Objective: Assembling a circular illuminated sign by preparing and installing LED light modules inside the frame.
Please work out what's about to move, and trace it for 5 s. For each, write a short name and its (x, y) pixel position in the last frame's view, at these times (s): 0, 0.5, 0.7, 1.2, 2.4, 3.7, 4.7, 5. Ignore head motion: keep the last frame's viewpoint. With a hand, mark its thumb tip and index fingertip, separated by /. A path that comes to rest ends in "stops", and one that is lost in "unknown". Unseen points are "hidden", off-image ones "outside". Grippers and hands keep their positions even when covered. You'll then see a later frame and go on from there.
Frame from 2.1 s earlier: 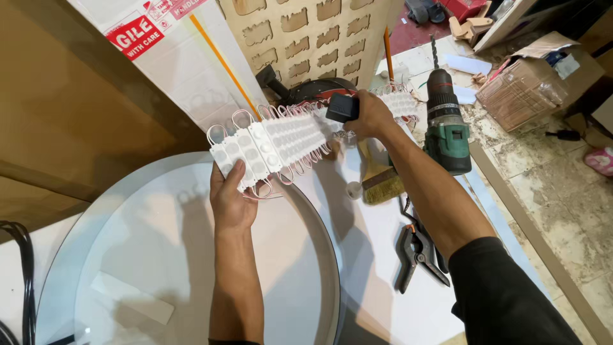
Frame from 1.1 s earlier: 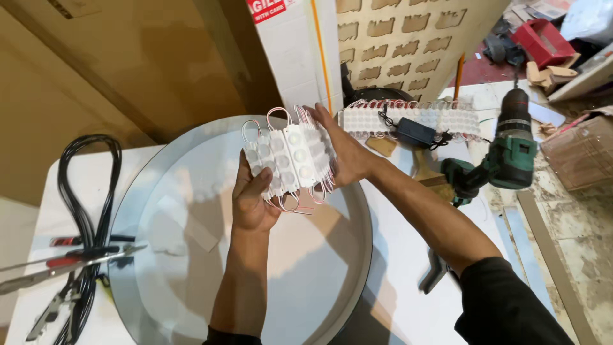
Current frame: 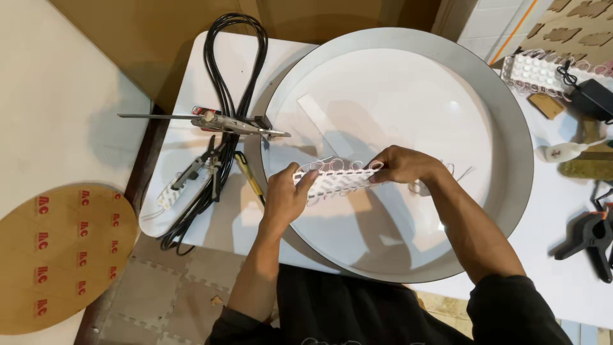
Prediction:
white LED module strip: (340, 179) (376, 163) (375, 160) (376, 154) (347, 158) (357, 173) (373, 184) (379, 178)
left hand: (315, 174)/(301, 184) (299, 168)/(308, 171) (301, 161)/(307, 156) (316, 156)/(314, 155) (416, 164)/(401, 132) (345, 182)/(331, 161) (322, 176)/(310, 154) (320, 179)/(307, 173)
right hand: (370, 179)/(379, 183) (317, 206)/(314, 160) (304, 209)/(307, 161) (314, 190)/(312, 152) (411, 154)/(408, 146) (354, 190)/(376, 163) (398, 173)/(402, 161) (300, 176)/(299, 172)

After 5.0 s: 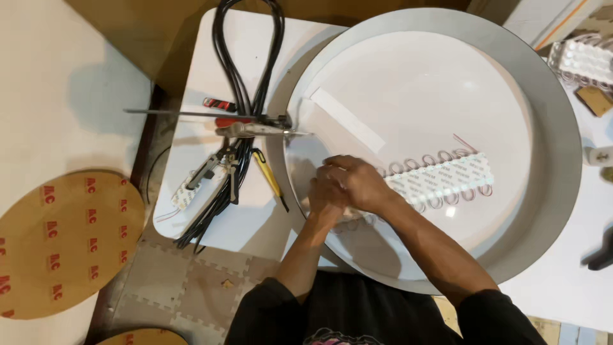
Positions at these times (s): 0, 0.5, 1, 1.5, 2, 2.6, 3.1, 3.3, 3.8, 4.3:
white LED module strip: (412, 186) (407, 188) (407, 187) (414, 183) (414, 174) (424, 160) stops
yellow utility knife: (270, 178) (275, 172) (248, 187) (380, 182) (383, 183) (371, 184) (363, 187) stops
left hand: (344, 180)/(330, 172) (308, 169)/(299, 163) (319, 165)/(313, 156) (338, 184)/(337, 166) (332, 189)/(328, 175) (343, 181)/(341, 165) stops
right hand: (328, 183)/(327, 178) (274, 182)/(273, 184) (248, 187)/(252, 189) (374, 197)/(378, 191) (373, 204)/(385, 190) (372, 199)/(372, 188) (364, 201)/(367, 198) stops

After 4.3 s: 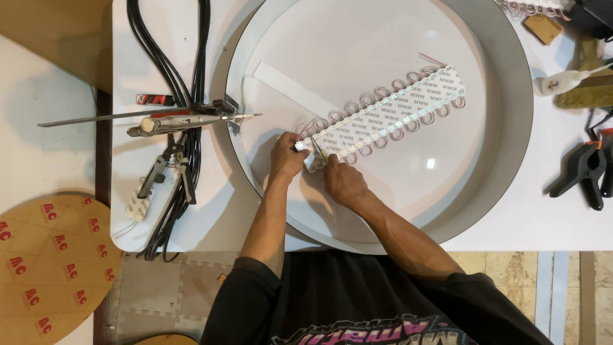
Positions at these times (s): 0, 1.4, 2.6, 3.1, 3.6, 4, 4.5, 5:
yellow utility knife: (324, 154) (331, 167) (338, 149) (328, 154) (332, 163) stops
black wire strippers: (171, 164) (171, 164) (171, 164) (171, 164) (175, 165) (175, 174) (256, 177) (368, 158)
left hand: (308, 154)/(302, 142) (308, 153)/(304, 143) (301, 140)/(294, 139) (291, 140)/(283, 136) (211, 182)/(161, 163) (202, 204)/(166, 185) (278, 210)/(247, 184) (313, 142)/(302, 132)
right hand: (328, 171)/(332, 169) (337, 185)/(341, 184) (344, 181)/(342, 153) (336, 190)/(337, 166) (255, 205)/(248, 185) (206, 215)/(205, 185) (249, 169)/(266, 157) (357, 161)/(350, 153)

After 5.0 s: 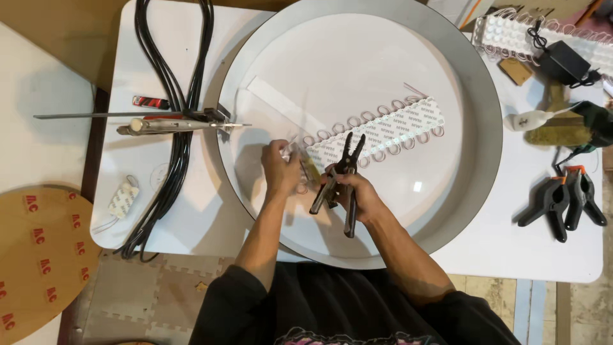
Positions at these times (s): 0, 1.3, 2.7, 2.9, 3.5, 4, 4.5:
black wire strippers: (343, 174) (322, 169) (316, 159) (318, 160) (330, 156) (307, 171) (279, 180)
small white LED module piece: hidden hidden hidden hidden (288, 176) (279, 188) (232, 195)
left hand: (296, 155)/(286, 145) (294, 151)/(286, 142) (294, 156)/(286, 151) (294, 156)/(284, 152) (271, 161)/(265, 153) (262, 169)/(259, 161) (213, 178)/(209, 175)
right hand: (332, 176)/(327, 168) (327, 164)/(318, 174) (314, 151)/(317, 164) (312, 159)/(319, 164) (315, 164)/(317, 154) (307, 196)/(316, 156) (274, 206)/(285, 167)

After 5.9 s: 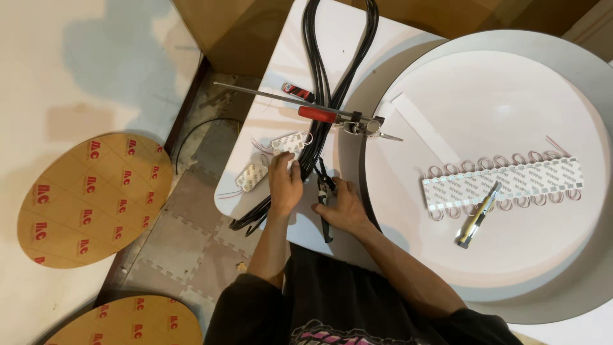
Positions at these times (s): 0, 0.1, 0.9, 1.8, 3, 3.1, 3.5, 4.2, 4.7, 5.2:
white LED module strip: (502, 184) (502, 184) (502, 184) (502, 184) (507, 185) (504, 184) (468, 188) (439, 196) (433, 193) (432, 191)
yellow utility knife: (478, 217) (478, 217) (478, 217) (478, 217) (518, 203) (540, 198) (559, 181) (517, 193) (525, 188) (518, 188)
black wire strippers: (324, 190) (326, 191) (344, 191) (336, 200) (317, 182) stops
small white LED module piece: (288, 144) (292, 143) (272, 163) (259, 164) stops
left hand: (296, 162)/(294, 155) (294, 159)/(289, 146) (269, 174)/(264, 152) (350, 216)/(341, 181) (477, 209)/(479, 173) (472, 208)/(476, 173) (444, 209)/(447, 178) (500, 256)/(504, 234) stops
right hand: (313, 208)/(334, 179) (315, 208)/(336, 181) (332, 210)/(348, 176) (359, 228)/(356, 200) (506, 222)/(506, 219) (523, 216)/(524, 217) (543, 194)/(544, 189) (510, 204)/(512, 200) (511, 199)/(514, 198) (506, 198)/(510, 197)

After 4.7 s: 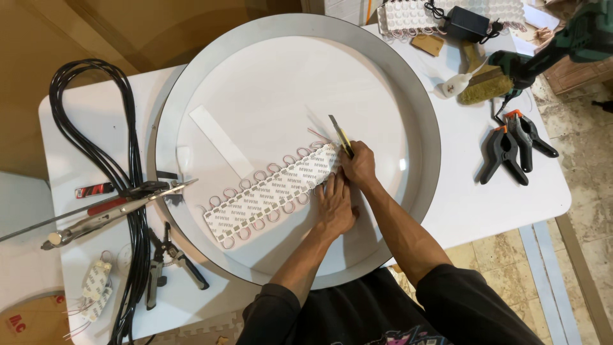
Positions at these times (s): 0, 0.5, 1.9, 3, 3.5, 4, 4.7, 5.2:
yellow utility knife: (343, 139) (339, 142) (335, 132) (339, 160) (343, 164) (345, 164) (351, 158) (332, 163)
left hand: (354, 211)/(345, 184) (354, 209)/(346, 185) (354, 208)/(344, 185) (331, 189)/(335, 163) (337, 197)/(336, 160) (345, 191)/(336, 160) (348, 185)/(333, 160) (339, 185)/(322, 162)
right hand: (343, 153)/(346, 150) (339, 155)/(342, 151) (338, 143)/(341, 142) (350, 174)/(345, 156) (358, 182)/(349, 164) (360, 183)/(352, 167) (359, 175)/(355, 156) (344, 183)/(336, 161)

